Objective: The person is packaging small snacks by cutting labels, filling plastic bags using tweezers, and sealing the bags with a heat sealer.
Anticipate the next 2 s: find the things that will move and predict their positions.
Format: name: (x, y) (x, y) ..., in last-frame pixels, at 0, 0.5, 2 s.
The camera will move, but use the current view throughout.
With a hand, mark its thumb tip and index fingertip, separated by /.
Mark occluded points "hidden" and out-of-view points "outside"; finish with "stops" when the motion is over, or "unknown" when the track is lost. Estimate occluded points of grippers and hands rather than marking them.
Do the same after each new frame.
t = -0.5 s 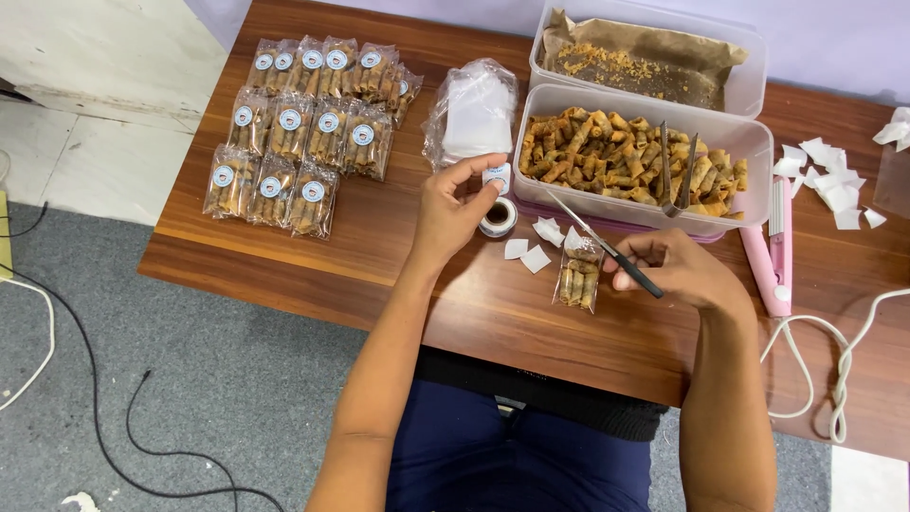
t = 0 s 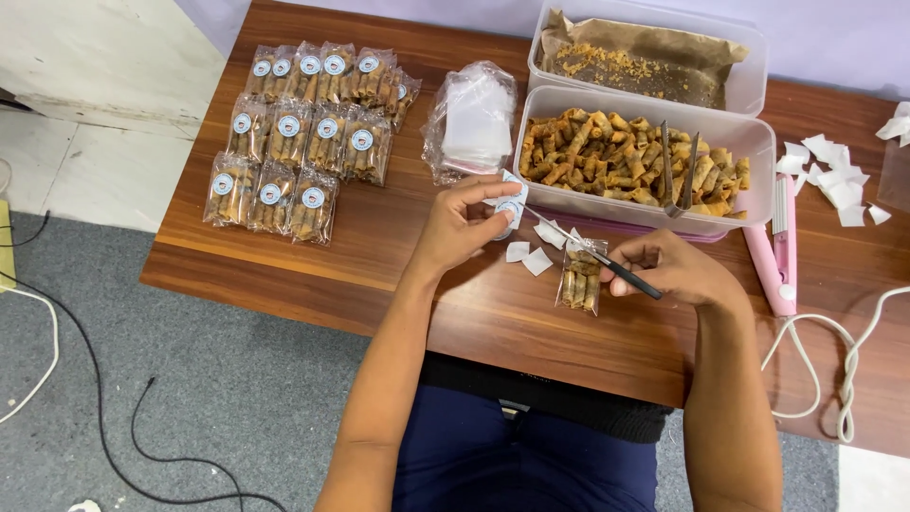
black-handled scissors: (597, 256) (591, 259) (578, 257)
strip of round blue labels: (510, 201) (523, 221) (522, 225)
left hand: (508, 217)/(515, 185) (519, 236)/(529, 194) (523, 241)/(529, 198)
right hand: (604, 292)/(603, 284) (602, 295)/(599, 284) (585, 293)/(587, 286)

